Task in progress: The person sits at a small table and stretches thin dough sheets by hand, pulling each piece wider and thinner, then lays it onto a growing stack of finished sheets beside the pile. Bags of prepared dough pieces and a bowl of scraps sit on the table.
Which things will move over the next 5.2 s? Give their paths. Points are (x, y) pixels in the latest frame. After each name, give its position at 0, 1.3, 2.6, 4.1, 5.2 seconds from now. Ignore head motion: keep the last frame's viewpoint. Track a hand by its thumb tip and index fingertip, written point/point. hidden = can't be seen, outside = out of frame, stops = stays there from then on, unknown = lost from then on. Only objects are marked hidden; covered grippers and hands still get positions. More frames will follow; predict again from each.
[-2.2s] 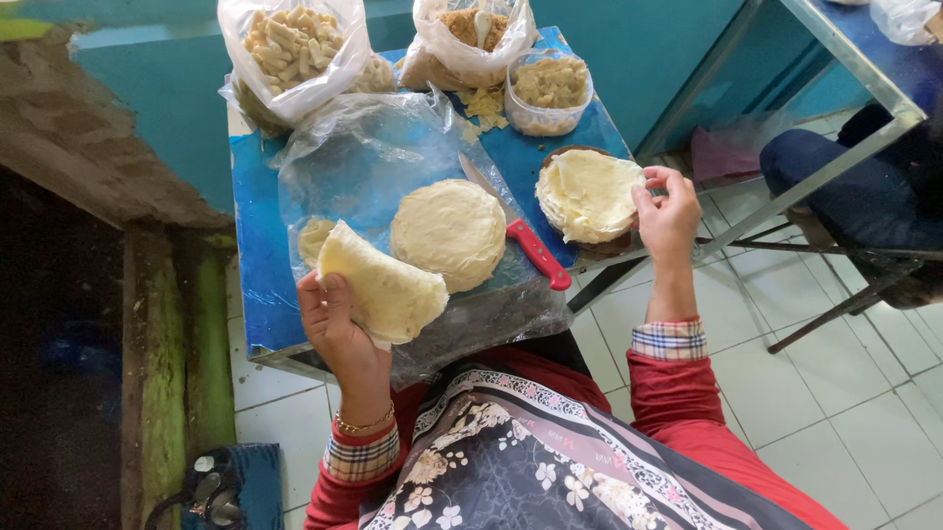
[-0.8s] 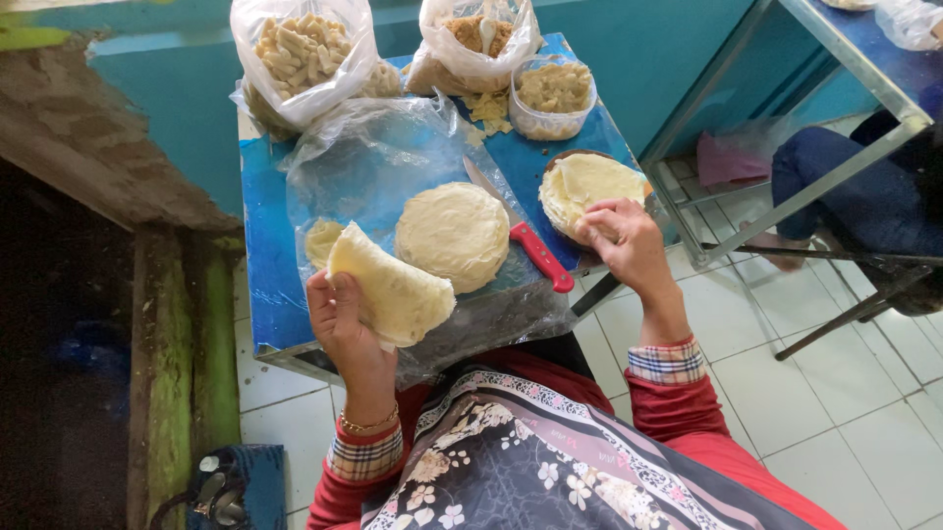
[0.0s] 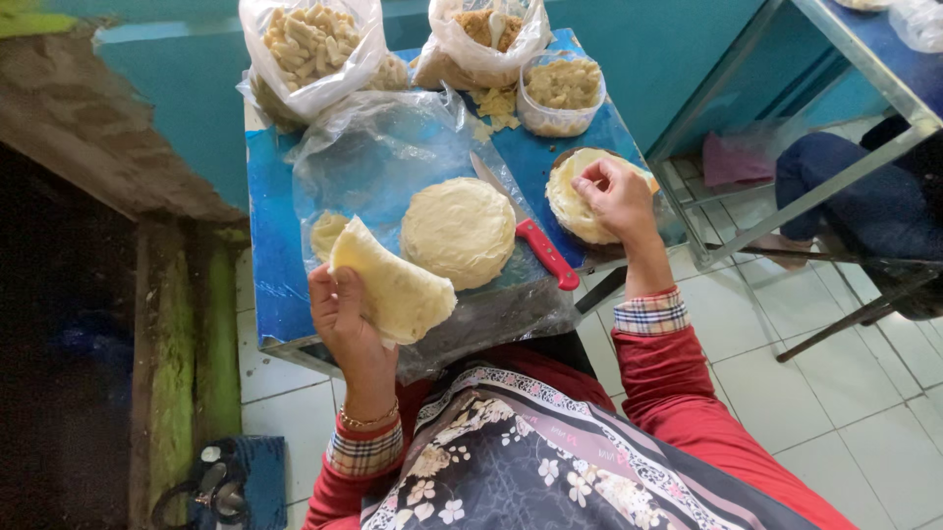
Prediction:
yellowish speckled dough sheet: (392, 287) (472, 250) (486, 295) (492, 316) (482, 290)
thin cream dough sheet: hidden hidden hidden (523, 284) (494, 265)
left hand: (341, 273)/(347, 270) (440, 266)/(454, 253) (484, 290)/(477, 262) (478, 282)/(483, 272) (467, 294)/(468, 279)
right hand: (575, 183)/(585, 181) (474, 248)/(484, 232) (499, 279)/(512, 274) (523, 253)/(531, 250) (505, 267)/(508, 258)

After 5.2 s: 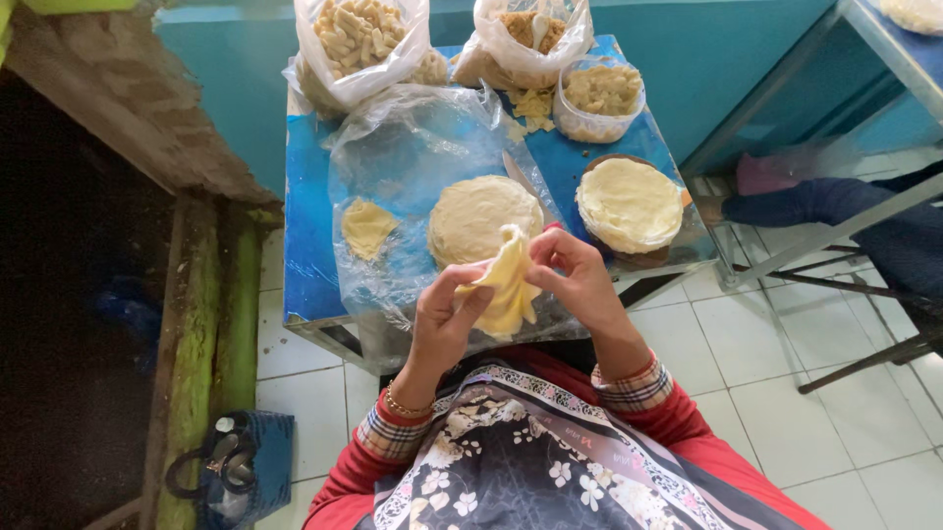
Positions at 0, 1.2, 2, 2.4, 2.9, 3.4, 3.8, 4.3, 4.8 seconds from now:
yellowish speckled dough sheet: (502, 289) (497, 306) (466, 321) (465, 296) (459, 286) (458, 298) (463, 307) (444, 309) (445, 309)
thin cream dough sheet: (516, 265) (565, 291) (589, 274) (542, 282) (532, 276) (529, 241) (515, 261) (510, 272) (538, 244)
left hand: (487, 291)/(489, 277) (476, 281)/(481, 272) (457, 292)/(457, 282) (470, 261)/(468, 254) (457, 254)/(454, 251) (466, 280)/(465, 258) (470, 280)/(468, 269) (441, 273)/(439, 264) (443, 274)/(444, 265)
right hand: (527, 268)/(531, 259) (557, 269)/(557, 259) (580, 242)/(586, 231) (513, 269)/(530, 235) (517, 245)/(531, 244) (542, 185)/(540, 196) (521, 286)/(548, 245) (529, 289)/(541, 281) (544, 259)/(556, 217)

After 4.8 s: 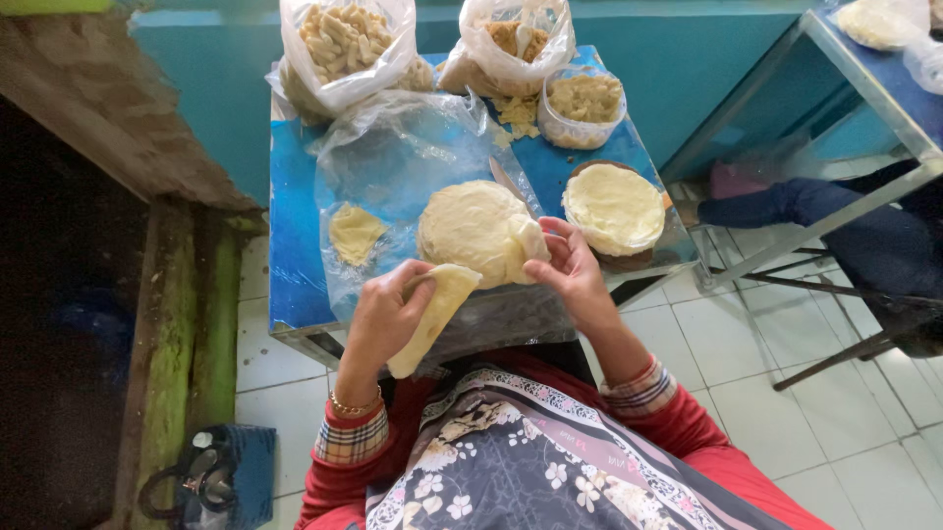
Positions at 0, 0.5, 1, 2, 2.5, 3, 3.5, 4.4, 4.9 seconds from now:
yellowish speckled dough sheet: (435, 314) (440, 316) (440, 316) (440, 317) (444, 319) (499, 339) (483, 333) (472, 229) (472, 229)
thin cream dough sheet: (526, 249) (587, 250) (553, 237) (609, 210) (561, 168) (534, 248) (555, 224) (499, 255) (486, 282)
left hand: (432, 279)/(433, 270) (439, 282)/(441, 274) (438, 285)/(440, 276) (442, 286)/(443, 277) (448, 293)/(448, 276) (517, 290)/(536, 282) (505, 283)/(512, 286) (444, 247)/(495, 230) (486, 292)/(496, 242)
right hand: (532, 263)/(542, 221) (604, 214)/(604, 205) (566, 235)/(563, 185) (595, 173)/(598, 164) (554, 143)/(555, 140) (534, 205)/(528, 209) (555, 174)/(554, 179) (464, 305)/(455, 259) (525, 280)/(529, 248)

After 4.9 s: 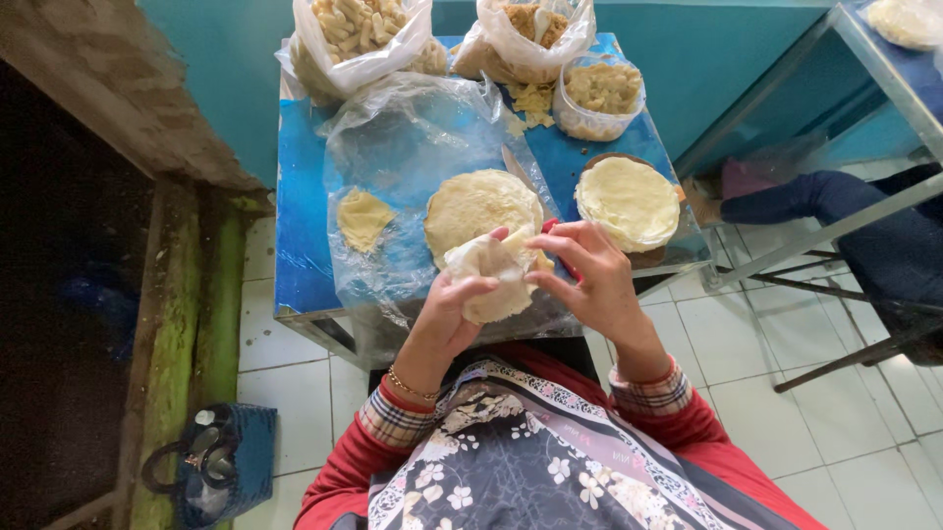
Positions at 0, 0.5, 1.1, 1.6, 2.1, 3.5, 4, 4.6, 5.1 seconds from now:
thin cream dough sheet: (494, 274) (517, 297) (501, 288) (506, 289) (505, 296) (507, 295) (513, 299) (508, 293) (504, 286)
left hand: (493, 284)/(505, 234) (522, 302)/(524, 276) (511, 284)/(513, 268) (516, 291)/(518, 275) (507, 286)/(514, 266) (533, 311)/(533, 274) (536, 324)/(543, 285) (530, 321)/(527, 272) (526, 302)/(516, 260)
right hand: (533, 273)/(540, 241) (522, 237)/(519, 224) (524, 290)/(534, 275) (538, 283)/(539, 279) (554, 292)/(550, 282) (540, 304)/(540, 290) (534, 309)/(539, 297) (538, 315)/(531, 304) (544, 297)/(542, 287)

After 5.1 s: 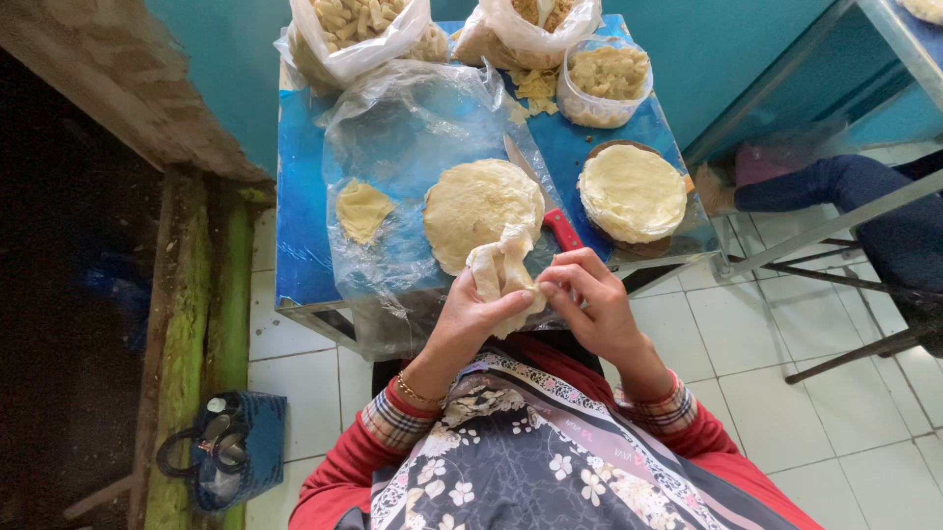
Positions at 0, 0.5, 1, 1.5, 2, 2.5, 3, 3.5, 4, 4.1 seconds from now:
thin cream dough sheet: (505, 278) (507, 279) (508, 275) (507, 286) (498, 285) (507, 293) (513, 291) (509, 291) (517, 302) (519, 306)
left hand: (527, 294)/(518, 251) (529, 301)/(523, 256) (528, 303)/(523, 253) (531, 297)/(518, 248) (524, 295)/(515, 254) (528, 300)/(518, 247) (525, 301)/(521, 245) (520, 306)/(518, 242) (519, 317)/(529, 249) (519, 321)/(531, 252)
right hand: (546, 288)/(544, 279) (544, 297)/(549, 288) (537, 307)/(544, 289) (538, 290)/(545, 283) (530, 311)/(541, 282) (543, 288)/(552, 283) (531, 301)/(538, 284) (532, 315)/(529, 298) (529, 314)/(532, 301) (533, 315)/(536, 303)

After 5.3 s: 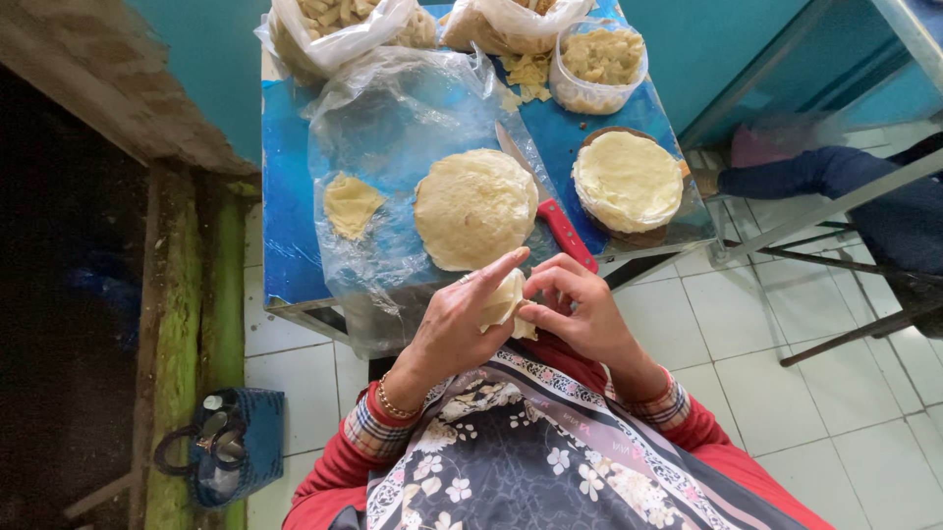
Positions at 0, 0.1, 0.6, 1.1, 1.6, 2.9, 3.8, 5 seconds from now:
left hand: (514, 314)/(521, 246) (513, 316)/(522, 248) (513, 300)/(501, 239) (512, 296)/(511, 247) (510, 286)/(498, 237) (501, 274)/(495, 234) (525, 297)/(511, 240) (526, 301)/(518, 242)
right hand: (529, 307)/(532, 296) (529, 305)/(531, 296) (533, 291)/(535, 285) (537, 291)/(538, 287) (519, 295)/(533, 279) (521, 286)/(521, 279) (529, 297)/(533, 282) (534, 299)/(538, 291)

